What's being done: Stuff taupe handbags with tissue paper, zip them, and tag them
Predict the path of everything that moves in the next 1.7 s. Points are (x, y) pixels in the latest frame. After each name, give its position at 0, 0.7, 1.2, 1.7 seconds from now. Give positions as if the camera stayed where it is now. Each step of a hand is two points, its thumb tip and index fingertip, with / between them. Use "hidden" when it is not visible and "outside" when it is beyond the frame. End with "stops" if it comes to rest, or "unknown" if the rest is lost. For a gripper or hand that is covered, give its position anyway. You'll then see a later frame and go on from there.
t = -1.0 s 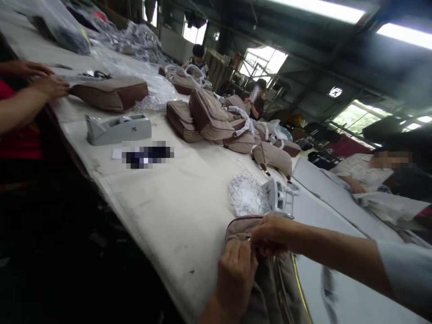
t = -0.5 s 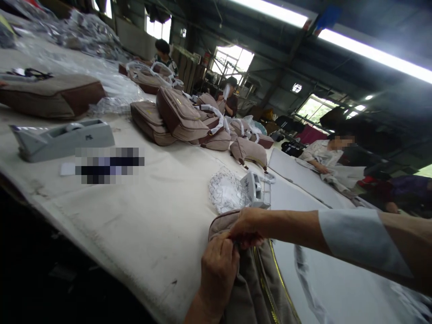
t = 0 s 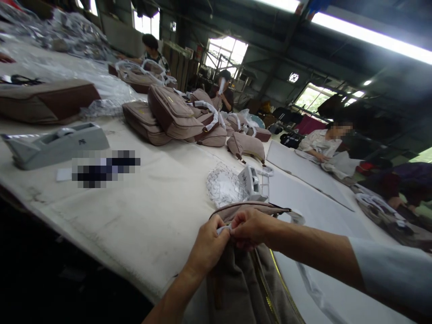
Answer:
taupe handbag with gold zippers: (244, 274) (244, 285) (238, 277) (236, 272)
small white tissue paper piece: (224, 230) (226, 237) (216, 246) (219, 236)
left hand: (227, 228)/(224, 233) (228, 235)/(223, 247) (217, 240)/(219, 249) (220, 239)/(222, 246)
right hand: (230, 234)/(229, 226) (230, 244)/(227, 230) (227, 245)/(219, 242) (233, 241)/(222, 225)

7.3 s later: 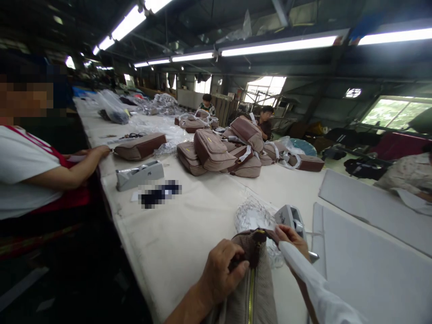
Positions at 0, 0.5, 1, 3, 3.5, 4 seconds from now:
taupe handbag with gold zippers: (251, 286) (248, 296) (244, 310) (245, 314) (245, 317) (246, 308)
small white tissue paper piece: hidden (248, 292) (235, 273) (253, 251) (251, 248) (245, 249)
left hand: (244, 264)/(244, 258) (247, 283)/(250, 292) (233, 270)/(233, 275) (252, 240)/(254, 245) (249, 246)/(252, 255) (252, 247)/(251, 249)

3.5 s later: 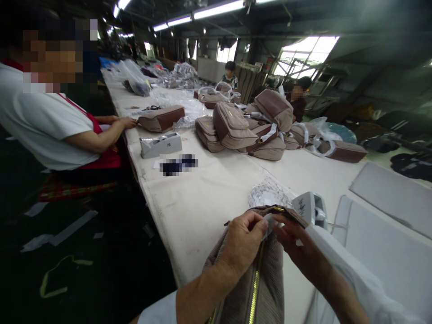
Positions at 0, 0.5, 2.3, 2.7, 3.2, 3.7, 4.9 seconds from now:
taupe handbag with gold zippers: (255, 281) (258, 274) (269, 271) (267, 271) (276, 252) (280, 255) (262, 267)
small white tissue paper piece: (268, 224) (261, 223) (265, 231) (263, 235) (267, 226) (267, 227) (259, 233)
left hand: (266, 222)/(269, 230) (270, 223)/(267, 225) (265, 227)/(267, 234) (273, 223)/(269, 231) (275, 232)/(259, 230) (278, 236)/(260, 229) (265, 233)/(260, 237)

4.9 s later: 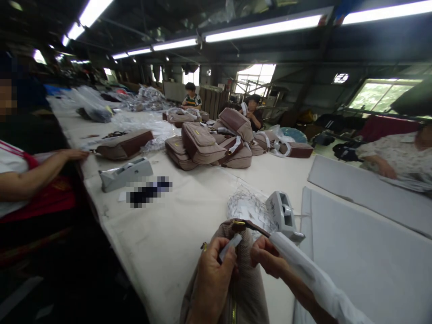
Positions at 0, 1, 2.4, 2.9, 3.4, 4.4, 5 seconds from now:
taupe handbag with gold zippers: (236, 281) (227, 286) (236, 296) (230, 297) (227, 303) (243, 290) (245, 268)
small white tissue paper piece: (231, 246) hidden (234, 260) (223, 267) (224, 269) (277, 280) (277, 280)
left hand: (235, 244)/(233, 250) (235, 254)/(241, 252) (236, 257)/(234, 264) (229, 262)/(229, 274) (221, 255)/(229, 277) (214, 265)/(215, 277) (216, 267)/(219, 275)
right hand: (250, 247)/(255, 265) (241, 242)/(247, 255) (238, 254)/(239, 251) (236, 260)/(226, 261) (240, 265)/(225, 251) (262, 239)/(257, 236) (253, 215)/(254, 217)

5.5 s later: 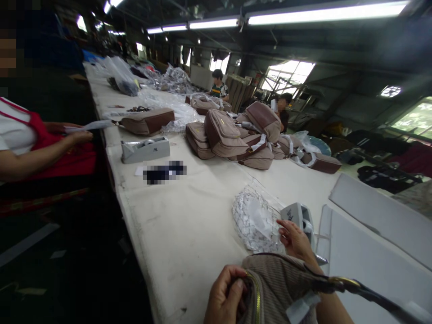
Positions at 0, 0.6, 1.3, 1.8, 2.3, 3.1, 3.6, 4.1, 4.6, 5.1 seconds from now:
taupe handbag with gold zippers: (275, 293) (278, 297) (282, 321) outside outside outside outside outside outside outside
small white tissue paper piece: hidden (267, 232) (259, 255) (248, 286) (231, 270) (230, 274) (240, 270) (244, 268) (243, 258) (237, 263)
left hand: (246, 278)/(244, 278) (246, 285)/(245, 289) (246, 291)/(251, 291) (243, 287)/(250, 289) (233, 265)/(232, 273) (226, 277)/(225, 279) (240, 264)/(241, 270) (240, 262)/(243, 264) (244, 264)/(245, 270) (240, 265)/(238, 264)
right hand: (286, 221)/(281, 226) (271, 232)/(270, 235) unknown

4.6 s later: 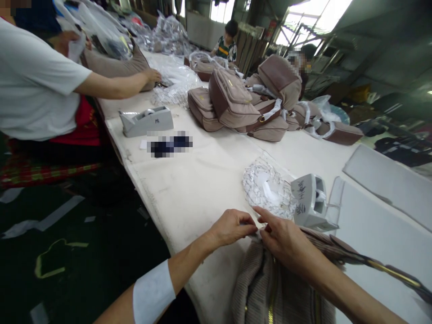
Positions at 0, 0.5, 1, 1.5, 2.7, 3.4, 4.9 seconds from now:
taupe handbag with gold zippers: (283, 288) (285, 291) (284, 288) (286, 288) (289, 293) (291, 295) hidden
small white tissue paper piece: (257, 223) (250, 228) (246, 226) (248, 227) (257, 238) (250, 236) hidden
left hand: (257, 229)/(258, 234) (253, 230)/(251, 228) (255, 233)/(252, 232) (254, 232)/(253, 231) (253, 237)/(259, 240) (260, 239)/(260, 242) unknown
right hand: (264, 228)/(253, 208) (265, 230)/(250, 213) (260, 231)/(255, 234) (259, 230)/(258, 237) (266, 236)/(261, 240) (267, 239)/(263, 238) (343, 215)/(352, 222)

